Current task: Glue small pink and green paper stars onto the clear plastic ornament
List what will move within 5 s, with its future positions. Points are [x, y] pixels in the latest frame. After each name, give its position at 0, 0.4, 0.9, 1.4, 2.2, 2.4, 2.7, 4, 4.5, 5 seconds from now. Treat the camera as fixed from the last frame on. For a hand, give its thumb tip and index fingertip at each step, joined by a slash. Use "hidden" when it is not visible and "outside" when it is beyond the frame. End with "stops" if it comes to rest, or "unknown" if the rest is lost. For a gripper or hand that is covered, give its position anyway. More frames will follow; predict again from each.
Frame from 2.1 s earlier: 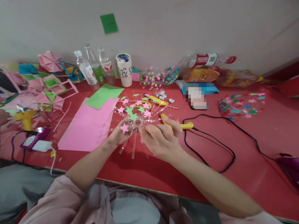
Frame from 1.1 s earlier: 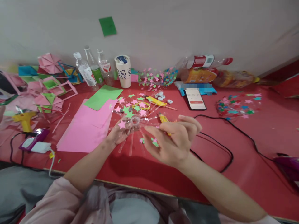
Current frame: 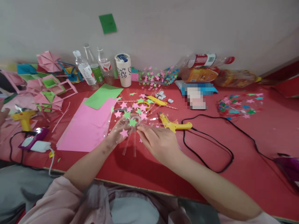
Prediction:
clear plastic ornament with stars: [134, 121] [134, 120] [136, 121] [135, 118] [134, 114] [135, 115] [133, 118] stops
left hand: [132, 125]/[128, 123] [133, 124]/[130, 118] [134, 126]/[131, 121] [133, 123]/[130, 119] [134, 120]/[134, 112] [133, 121]/[134, 113] [124, 121]/[127, 117] [113, 116]/[110, 109] [126, 117]/[125, 121] [138, 139]/[142, 140]
right hand: [141, 131]/[140, 130] [141, 132]/[140, 129] [146, 130]/[143, 131] [145, 133]/[144, 133] [148, 113]/[152, 103] [145, 114]/[143, 111] [142, 113]/[141, 112] [144, 120]/[143, 122] [158, 132]/[157, 135] [157, 140]/[158, 141]

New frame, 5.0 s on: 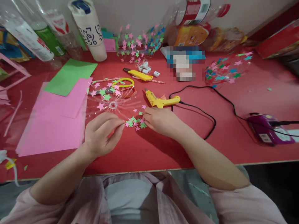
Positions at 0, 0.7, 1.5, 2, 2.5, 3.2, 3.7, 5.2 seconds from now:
yellow hot glue gun: [158, 101] [158, 101] [157, 103] [165, 93] [156, 124] [155, 124] [153, 124] [153, 105]
small pink paper star: hidden [128, 122] [126, 126] [122, 121] [114, 110] [114, 109] [114, 108] [129, 123]
left hand: [121, 124]/[125, 124] [125, 127]/[128, 129] [124, 125]/[124, 132] [120, 119]/[119, 125] [111, 115]/[112, 114] [112, 114]/[112, 115] [112, 114]/[112, 116] [128, 124]/[126, 125]
right hand: [145, 119]/[146, 120] [146, 117]/[147, 119] [164, 103]/[159, 98] [157, 104]/[157, 94] [145, 132]/[149, 129] [143, 131]/[153, 130] [142, 130]/[152, 130] [158, 105]/[154, 100]

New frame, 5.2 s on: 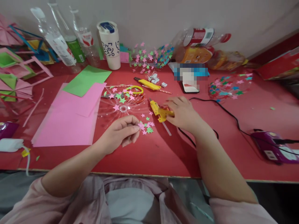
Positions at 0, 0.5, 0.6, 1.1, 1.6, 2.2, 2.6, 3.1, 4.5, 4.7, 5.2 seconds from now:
yellow hot glue gun: [161, 113] [155, 105] stops
small pink paper star: [141, 126] [139, 126] [138, 125] [138, 112] [134, 112] [133, 113] [133, 113] [133, 113] [129, 114] stops
left hand: [140, 126]/[138, 127] [138, 127]/[135, 130] [137, 127]/[134, 130] [136, 130]/[129, 109] [136, 126]/[132, 109] [134, 123]/[132, 112] [134, 123]/[133, 113] [134, 122]/[132, 116] [133, 124]/[130, 116] stops
right hand: [166, 113]/[161, 108] [142, 127]/[142, 127] [141, 125]/[141, 126] [142, 110]/[142, 113] [136, 110]/[139, 115] [136, 112]/[138, 117] [136, 112]/[140, 118] [136, 111]/[137, 113] [128, 113]/[131, 116] stops

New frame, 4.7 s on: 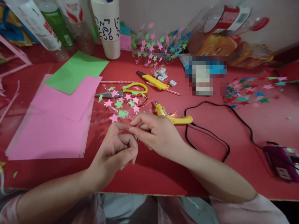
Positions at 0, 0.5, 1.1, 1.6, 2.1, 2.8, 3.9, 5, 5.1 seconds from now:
left hand: [134, 147]/[129, 133] [136, 145]/[129, 132] [135, 141]/[129, 128] [136, 146]/[130, 125] [115, 123]/[123, 109] [118, 118]/[124, 102] [136, 145]/[133, 148] [144, 164]/[140, 165] [140, 158]/[137, 160]
right hand: [129, 127]/[133, 131] [129, 127]/[132, 132] [133, 124]/[130, 125] [135, 123]/[134, 125] [140, 128]/[131, 121] [129, 125]/[130, 126] [157, 135]/[154, 135] [146, 138]/[149, 137] [144, 139]/[147, 137]

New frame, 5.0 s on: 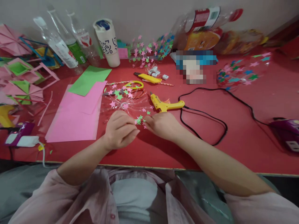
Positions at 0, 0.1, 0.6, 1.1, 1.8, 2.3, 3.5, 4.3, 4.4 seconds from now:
yellow hot glue gun: [164, 106] [164, 106] [164, 106] [164, 106] [164, 106] [160, 106] [157, 122] stops
small green paper star: hidden hidden hidden hidden [139, 122] [136, 120] [124, 107] stops
left hand: [138, 129]/[136, 132] [134, 123]/[133, 128] [133, 121]/[133, 126] [140, 127]/[140, 128] [136, 121]/[136, 129] [133, 120]/[132, 128] [121, 110]/[124, 115] stops
right hand: [145, 123]/[148, 124] [143, 123]/[147, 124] [143, 123]/[145, 124] [149, 120]/[149, 122] [146, 125]/[145, 124] [169, 103]/[164, 99] [149, 130]/[154, 127] [148, 129]/[158, 129] [148, 129]/[159, 129]

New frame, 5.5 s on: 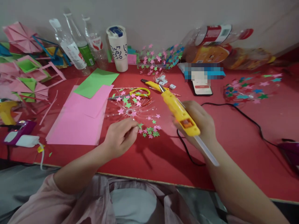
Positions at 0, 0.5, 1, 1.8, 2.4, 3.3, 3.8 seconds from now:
yellow hot glue gun: [180, 113] [167, 115] [167, 111] stops
small green paper star: [140, 126] [144, 129] [142, 129] [145, 118] [142, 121] [140, 126] [141, 125]
left hand: [135, 127]/[137, 134] [142, 130]/[142, 137] [141, 130]/[137, 137] [138, 121]/[140, 114] [136, 121]/[139, 115] [137, 120]/[139, 120] [136, 124]/[140, 122]
right hand: [173, 117]/[173, 114] [174, 117]/[168, 111] [147, 129]/[145, 132] [149, 118]/[149, 120] [146, 120]/[146, 123] [145, 126]/[143, 128] [146, 125]/[143, 127]

